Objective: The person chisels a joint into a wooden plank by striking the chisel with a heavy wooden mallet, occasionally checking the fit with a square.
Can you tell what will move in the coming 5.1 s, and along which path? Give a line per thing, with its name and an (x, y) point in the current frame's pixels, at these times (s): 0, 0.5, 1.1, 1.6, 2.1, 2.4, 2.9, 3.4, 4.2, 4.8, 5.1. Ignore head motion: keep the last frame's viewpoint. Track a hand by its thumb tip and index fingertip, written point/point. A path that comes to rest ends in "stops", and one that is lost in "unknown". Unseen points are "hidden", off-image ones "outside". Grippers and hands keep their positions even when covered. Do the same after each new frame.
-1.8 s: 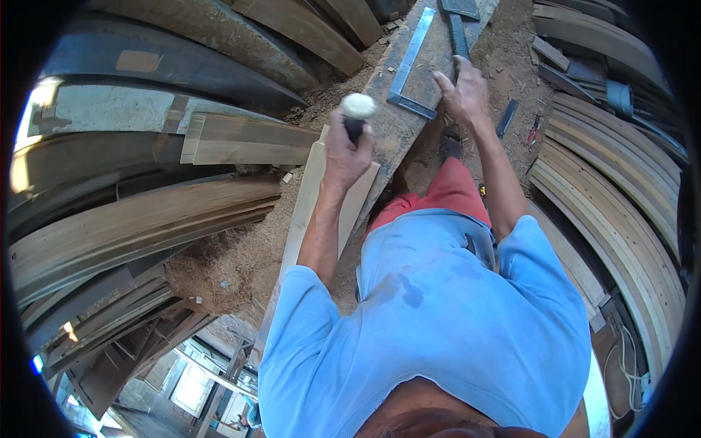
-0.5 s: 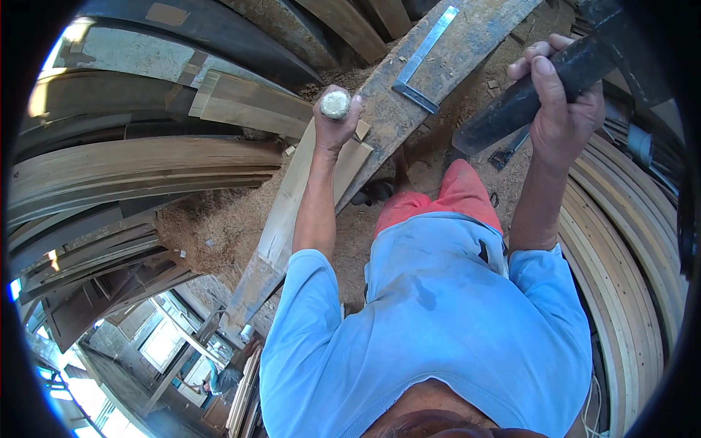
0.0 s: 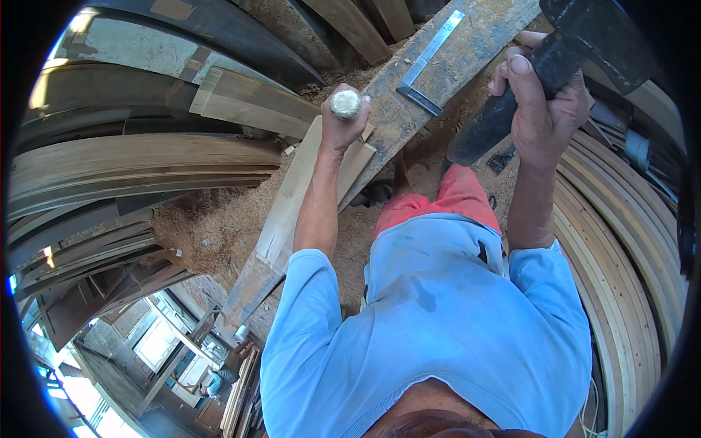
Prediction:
chisel with black handle: (345, 106) (346, 125) (341, 137) (328, 126) (340, 112) (343, 113) (349, 138) (348, 164) (350, 123) (348, 145) (352, 169)
dark hatchet-shaped mallet: (553, 66) (416, 87) (386, 87) (387, 123) (447, 89) (458, 81) (420, 95) (390, 140) (478, 97) (407, 121) (398, 146)
left hand: (367, 100)/(360, 103) (369, 114)/(360, 116) (364, 125)/(358, 125) (353, 112)/(344, 106) (363, 100)/(356, 105) (366, 102)/(358, 107) (372, 127)/(365, 128) (368, 146)/(363, 134) (371, 111)/(364, 114) (372, 135)/(369, 130) (372, 150)/(368, 142)
right hand: (520, 62)/(523, 36) (414, 103)/(420, 84) (380, 118)/(382, 94) (399, 144)/(398, 126) (424, 111)/(431, 96) (427, 99)/(434, 80) (394, 121)/(397, 92) (394, 152)/(399, 134) (443, 103)/(453, 92) (416, 140)/(411, 120) (407, 162)/(404, 141)

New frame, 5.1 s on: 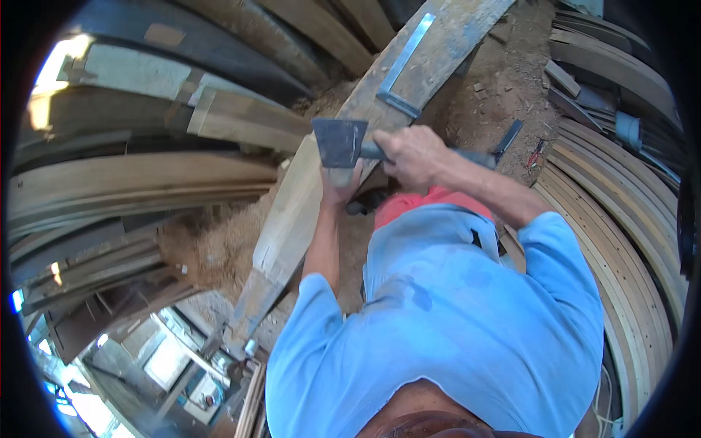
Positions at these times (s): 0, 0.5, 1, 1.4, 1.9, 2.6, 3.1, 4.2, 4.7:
chisel with black handle: (341, 175) (341, 146) (332, 185) (312, 124) (323, 129) (324, 168) (302, 129) (314, 168) (288, 119)
dark hatchet-shaped mallet: (378, 149) (406, 106) (418, 109) (432, 95) (432, 89) (361, 138) (389, 104) (349, 134) (371, 106)
left hand: (358, 155)/(354, 148) (349, 149)/(349, 137) (356, 179)/(360, 165) (335, 111)/(331, 112) (340, 116)/(337, 116) (339, 146)/(335, 133) (322, 111)/(317, 108) (331, 142)/(324, 133) (309, 102)/(304, 98)
right hand: (388, 163)/(383, 144) (389, 121)/(388, 104) (398, 126)/(403, 117) (394, 100)/(399, 93) (393, 94)/(400, 95) (364, 151)/(361, 133) (377, 117)/(377, 105) (348, 144)/(346, 128) (360, 120)/(364, 108)

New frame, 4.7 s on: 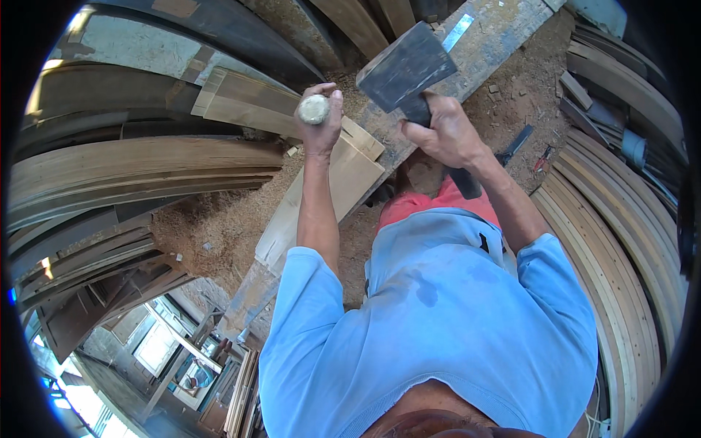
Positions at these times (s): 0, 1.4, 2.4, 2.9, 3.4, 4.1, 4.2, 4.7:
chisel with black handle: (314, 111) (333, 182) (325, 120) (336, 143) (333, 138) (336, 145) (337, 156) (336, 145)
dark hatchet-shaped mallet: (418, 109) (465, 90) (463, 85) (510, 88) (383, 130) (389, 143) (383, 145) (469, 90)
left hand: (339, 94)/(333, 89) (357, 175)/(359, 151) (345, 104)/(341, 104) (355, 124)/(353, 122) (345, 120)/(338, 112) (355, 127)/(351, 118) (353, 126)/(347, 115) (347, 125)/(339, 122)
right hand: (406, 122)/(409, 110) (456, 82)/(471, 76) (458, 93)/(469, 91) (447, 70)/(456, 59) (388, 141)/(388, 120) (385, 142)/(388, 124) (387, 148)/(389, 129) (449, 80)/(462, 81)

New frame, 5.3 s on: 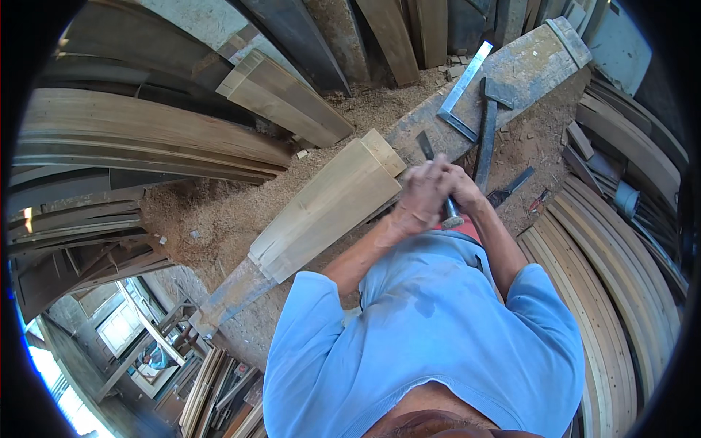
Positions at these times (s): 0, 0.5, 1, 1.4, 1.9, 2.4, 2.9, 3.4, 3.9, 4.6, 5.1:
chisel with black handle: (439, 181) (425, 200) (396, 173) (426, 145) (404, 148) (443, 140) (441, 153) (440, 157) (439, 156) (472, 218) (460, 237)
light wooden plank with tenon: (326, 205) (334, 199) (332, 202) (323, 196) (329, 215) (329, 217) (343, 214) (340, 212) (339, 205) (365, 228) (369, 230)
left hand: (444, 206)/(452, 177) (350, 149)/(330, 134) (352, 167)/(332, 158) (342, 173)/(323, 160) (361, 191)/(346, 180) (361, 189)/(345, 180) (365, 206)/(365, 170) (383, 222)/(390, 181) (382, 223)/(390, 181) (400, 227)/(399, 188) (400, 227)/(399, 187)
right hand: (436, 178)/(427, 167) (420, 193)/(418, 201) (388, 165)/(391, 174) (413, 144)/(418, 151) (392, 151)/(394, 148) (432, 147)/(433, 142) (427, 154)/(432, 156) (427, 161)/(436, 166) (425, 161)/(434, 166) (471, 218)/(470, 190) (460, 238)/(453, 212)

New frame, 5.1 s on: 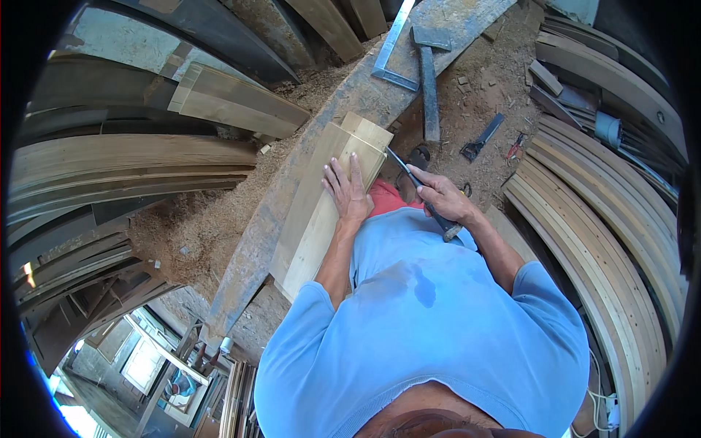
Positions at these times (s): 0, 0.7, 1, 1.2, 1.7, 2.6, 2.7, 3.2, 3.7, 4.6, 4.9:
chisel with black handle: (422, 189) (409, 192) (401, 190) (406, 153) (388, 117) (170, 83) (135, 126) (123, 194) (106, 229) (122, 281) (127, 289)
light wooden plank with tenon: (329, 203) (321, 200) (315, 207) (305, 202) (296, 155) (166, 194) (146, 216) (159, 239) (160, 230) (140, 266) (141, 267)
left hand: (364, 195)/(351, 155) (360, 194)/(347, 151) (352, 193)/(340, 148) (331, 187)/(323, 141) (300, 161)/(294, 134) (154, 211)/(146, 185) (130, 219)/(130, 202) (119, 258)/(126, 225) (120, 249)/(122, 215) (121, 252)/(130, 214) (123, 256)/(133, 219)
right hand: (421, 191)/(409, 166) (401, 187)/(393, 163) (394, 185)/(386, 164) (396, 148)/(394, 139) (374, 106)/(376, 109) (172, 118)/(176, 99) (135, 160)/(137, 141) (121, 209)/(124, 202) (109, 249)/(117, 238) (136, 313)/(135, 283) (133, 318)/(138, 284)

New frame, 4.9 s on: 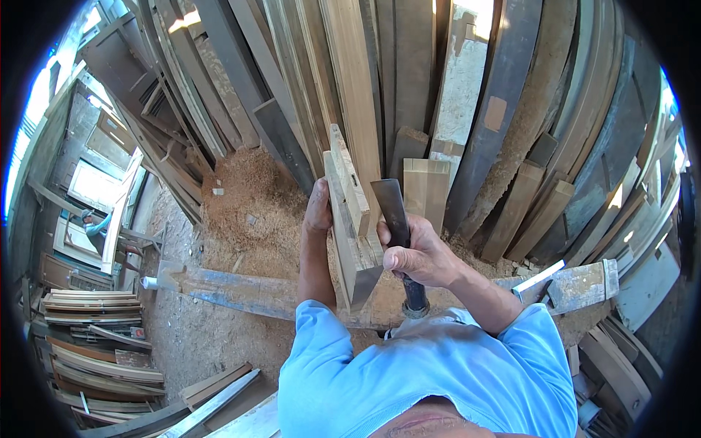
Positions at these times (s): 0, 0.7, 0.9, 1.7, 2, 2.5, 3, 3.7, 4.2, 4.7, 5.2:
chisel with black handle: (401, 241) (470, 206) (481, 200) (488, 221) (480, 213) (484, 159) (435, 220) (484, 270) (444, 265) (353, 300) (350, 300)
light wooden plank with tenon: (353, 224) (382, 215) (392, 223) (407, 234) (401, 210) (391, 170) (395, 226) (410, 228) (411, 213) stops
left hand: (310, 181)/(346, 181) (344, 186)/(342, 178) (366, 223)/(350, 209) (376, 249)/(374, 228) (370, 216)/(363, 206) (351, 199)/(343, 182) (383, 236)/(373, 226) (381, 221)/(372, 218) (450, 277)/(450, 270) (356, 311)/(348, 300) (355, 306)/(336, 292)
right hand: (381, 260)/(390, 246) (438, 200)/(438, 200) (456, 188)/(457, 193) (478, 191)/(472, 206) (460, 196)/(459, 191) (440, 162)/(447, 144) (415, 220)/(419, 206) (475, 250)/(476, 254) (457, 249)/(459, 246) (516, 327)/(535, 319) (516, 309)/(525, 300)

